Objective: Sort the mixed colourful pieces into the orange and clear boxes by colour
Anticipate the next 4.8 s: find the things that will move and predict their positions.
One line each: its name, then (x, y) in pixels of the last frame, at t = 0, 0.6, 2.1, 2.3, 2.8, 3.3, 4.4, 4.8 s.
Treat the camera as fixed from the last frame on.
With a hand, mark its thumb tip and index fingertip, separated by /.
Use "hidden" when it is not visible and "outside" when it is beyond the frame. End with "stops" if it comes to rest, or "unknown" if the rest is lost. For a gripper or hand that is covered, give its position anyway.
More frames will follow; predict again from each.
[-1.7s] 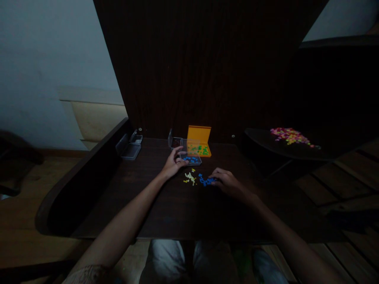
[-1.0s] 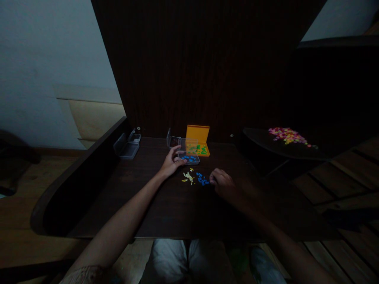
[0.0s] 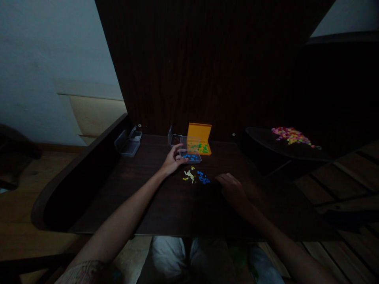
right hand: (226, 186)/(215, 185) (214, 171)/(209, 174) (200, 161)/(187, 159) (202, 159)/(190, 159) (204, 183)/(198, 172) (208, 186)/(198, 178) (207, 181)/(203, 182) (209, 182)/(206, 182)

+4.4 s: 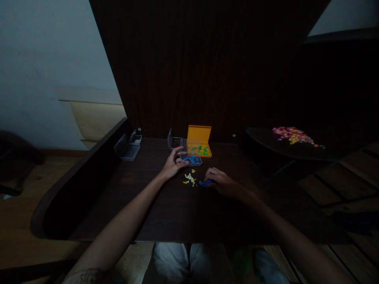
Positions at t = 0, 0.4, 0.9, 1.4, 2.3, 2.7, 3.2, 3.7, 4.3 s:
right hand: (208, 184)/(204, 185) (210, 184)/(207, 185) (212, 187)/(206, 183) (212, 184)/(209, 185) (211, 182)/(209, 182) (211, 179)/(208, 181) (215, 180)/(207, 182) (213, 179)/(206, 181) (207, 174)/(202, 175)

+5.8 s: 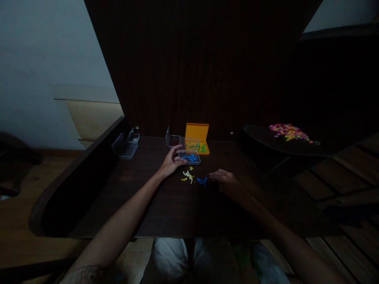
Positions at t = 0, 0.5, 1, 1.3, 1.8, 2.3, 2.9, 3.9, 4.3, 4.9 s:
right hand: (221, 180)/(207, 179) (214, 178)/(211, 180) (210, 174)/(209, 174) (195, 159)/(192, 158) (196, 155)/(193, 155) (197, 162)/(194, 162) (197, 162)/(194, 162) (200, 157)/(197, 157) (204, 189)/(197, 175) (202, 184)/(194, 179)

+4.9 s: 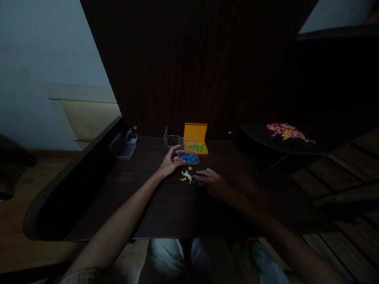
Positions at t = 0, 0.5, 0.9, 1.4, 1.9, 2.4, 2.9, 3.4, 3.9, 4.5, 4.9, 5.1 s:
small blue pieces: (200, 181) (201, 182) (202, 182) (201, 179) (200, 178) (190, 157) stops
right hand: (201, 183)/(192, 179) (208, 183)/(195, 183) (207, 183)/(197, 185) (204, 180)/(200, 182) (204, 181)/(199, 182) (193, 158)/(189, 158) (194, 156)/(189, 156) (211, 191)/(199, 176) (203, 184)/(198, 181) (203, 183)/(195, 178) (203, 182)/(198, 186) (204, 182)/(200, 186)

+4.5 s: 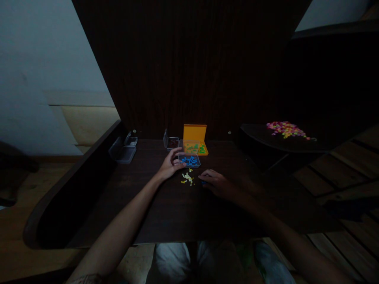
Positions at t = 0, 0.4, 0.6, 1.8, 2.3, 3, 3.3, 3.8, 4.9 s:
right hand: (204, 184)/(195, 180) (204, 184)/(199, 188) (205, 183)/(201, 188) (207, 183)/(203, 188) (210, 175)/(208, 179) (185, 159)/(181, 160) (197, 154)/(191, 154) (214, 180)/(213, 184) (192, 157)/(191, 159)

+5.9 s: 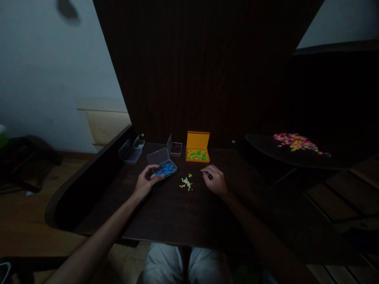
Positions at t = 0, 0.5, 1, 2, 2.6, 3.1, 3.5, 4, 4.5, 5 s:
clear hinged box for blue pieces: (165, 166) (156, 156) (160, 148) stops
empty clear hinged box: (130, 154) (130, 154) (130, 154) (130, 154) (129, 151) (130, 154) (128, 155) (177, 147) (181, 154) (178, 154)
small blue pieces: (166, 170) (157, 158) (161, 149) stops
left hand: (165, 176)/(158, 168) (161, 160)/(154, 155) (165, 154)/(155, 152) (167, 153)/(157, 148) (144, 159)/(138, 157) (136, 166)/(133, 165) (134, 168)/(130, 170) (175, 158)/(172, 159) (178, 164)/(174, 165) (176, 165)/(172, 159)
right hand: (205, 172)/(200, 174) (204, 175)/(199, 176) (204, 176)/(198, 177) (202, 177)/(197, 179) (199, 178)/(194, 178) (194, 180)/(188, 178) (193, 182)/(183, 178) (193, 183)/(183, 181) (197, 182)/(187, 180) (197, 182)/(188, 180)

